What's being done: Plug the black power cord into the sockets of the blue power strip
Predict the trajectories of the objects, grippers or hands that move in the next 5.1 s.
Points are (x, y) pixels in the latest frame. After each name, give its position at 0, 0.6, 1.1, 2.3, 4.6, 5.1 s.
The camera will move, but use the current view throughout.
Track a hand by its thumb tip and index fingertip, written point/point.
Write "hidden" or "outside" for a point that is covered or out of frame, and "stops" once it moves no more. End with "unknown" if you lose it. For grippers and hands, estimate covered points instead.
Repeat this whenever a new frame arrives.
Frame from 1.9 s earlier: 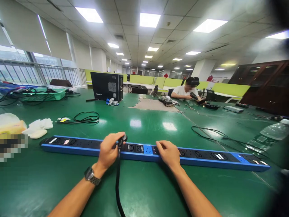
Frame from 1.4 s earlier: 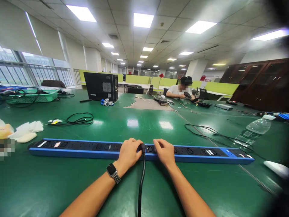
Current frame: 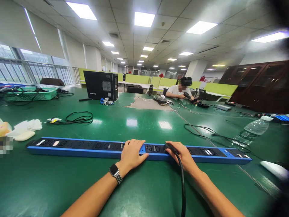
black power cord with plug: (169, 146) (167, 148) (170, 149) (115, 147) (144, 146) (143, 146)
left hand: (148, 154)/(146, 142) (157, 151)/(155, 143) (168, 148)/(172, 143) (113, 153)/(114, 135) unknown
right hand: (167, 149)/(165, 144) (164, 151)/(163, 144) (164, 158)/(166, 144) (116, 145)/(115, 139) (141, 147)/(141, 141) (140, 148)/(141, 142)

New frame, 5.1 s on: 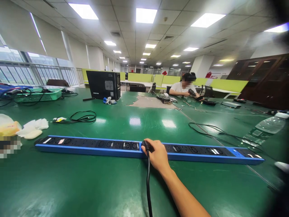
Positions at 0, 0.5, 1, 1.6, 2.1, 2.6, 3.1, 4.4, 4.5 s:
black power cord with plug: (146, 145) (146, 146) (146, 148) (108, 142) (118, 146) (117, 145) (176, 144) (145, 145) (146, 146)
right hand: (143, 147)/(143, 141) (143, 148)/(143, 142) (144, 153)/(146, 142) (142, 154)/(146, 142) (140, 152)/(144, 143) (116, 144)/(116, 138) (172, 145)/(173, 141) (162, 154)/(168, 142) (156, 154)/(161, 140)

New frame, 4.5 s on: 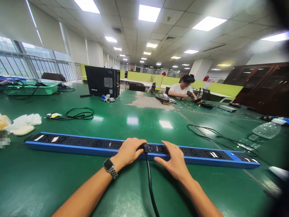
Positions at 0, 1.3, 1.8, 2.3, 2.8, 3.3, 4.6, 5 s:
black power cord with plug: (145, 147) (173, 149) (118, 136) (116, 145) (149, 142) (147, 146) (110, 134) (118, 145)
left hand: (142, 150)/(147, 143) (171, 156)/(172, 145) (121, 139)/(123, 133) (115, 151)/(120, 134) (118, 154)/(117, 130) (139, 154)/(140, 138) (117, 136)/(115, 128) (120, 147)/(121, 141)
right hand: (156, 156)/(161, 142) (166, 157)/(172, 142) (163, 158)/(170, 143) (126, 152)/(129, 140) (142, 142)/(143, 137) (143, 147)/(142, 142) (140, 157)/(145, 142) (138, 158)/(144, 143)

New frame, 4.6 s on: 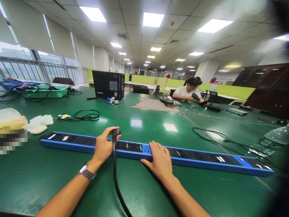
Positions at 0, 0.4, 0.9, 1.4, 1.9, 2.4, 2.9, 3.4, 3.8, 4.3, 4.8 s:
black power cord with plug: (115, 134) (123, 145) (119, 145) (123, 140) (147, 147) (139, 139) (121, 145) (149, 147) (151, 151) (122, 144) (153, 147)
left hand: (122, 136)/(120, 129) (125, 147)/(126, 141) (121, 153)/(120, 129) (120, 152)/(121, 130) (133, 144)/(135, 135) (132, 142)/(139, 136) (119, 154)/(122, 136) (138, 151)/(141, 140) (144, 150)/(152, 145) (121, 147)/(126, 140) (124, 152)/(125, 136)
right hand: (143, 158)/(149, 144) (142, 158)/(148, 144) (122, 154)/(121, 135) (124, 142)/(120, 135) (151, 150)/(148, 144) (150, 156)/(152, 141) (118, 143)/(117, 134) (144, 144)/(141, 142) (149, 158)/(151, 139) (128, 155)/(131, 138) (147, 145)/(148, 141)

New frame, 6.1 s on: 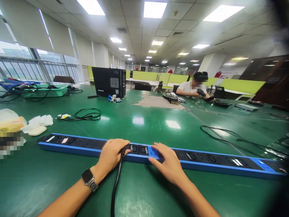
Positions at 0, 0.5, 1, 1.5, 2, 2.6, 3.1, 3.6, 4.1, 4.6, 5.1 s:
black power cord with plug: (125, 149) (148, 145) (155, 150) (157, 153) (125, 146) (142, 144) (156, 149) (154, 154) (121, 147) (125, 150) (151, 147)
left hand: (130, 150)/(130, 144) (128, 157)/(126, 132) (146, 158)/(147, 144) (152, 154)/(158, 146) (122, 149)/(127, 142) (123, 157)/(121, 134) (145, 155)/(146, 141) (154, 157)/(163, 148) (119, 147)/(124, 140) (123, 150)/(130, 143) (126, 157)/(127, 133)
right hand: (152, 157)/(153, 147) (143, 147)/(142, 140) (153, 153)/(150, 145) (152, 160)/(156, 140) (140, 161)/(144, 140) (140, 148)/(139, 139) (154, 151)/(151, 144) (154, 161)/(152, 144) (151, 161)/(152, 145) (139, 159)/(140, 143) (149, 149)/(147, 142)

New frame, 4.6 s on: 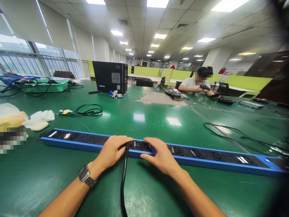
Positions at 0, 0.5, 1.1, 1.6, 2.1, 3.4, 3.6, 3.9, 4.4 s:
black power cord with plug: (128, 145) (155, 143) (162, 149) (126, 142) (127, 144) (158, 146) (161, 148) (138, 135) (124, 142)
left hand: (126, 146)/(133, 139) (129, 152)/(130, 128) (160, 150)/(166, 143) (130, 145)/(130, 138) (127, 146)/(130, 138) (147, 155)/(148, 136) (157, 152)/(163, 143) (136, 138)/(140, 130) (127, 143)/(128, 137)
right hand: (142, 154)/(143, 139) (153, 145)/(151, 138) (156, 159)/(160, 137) (154, 156)/(157, 141) (129, 151)/(128, 134) (162, 149)/(156, 144) (161, 154)/(159, 136) (160, 155)/(158, 139) (159, 152)/(158, 142)

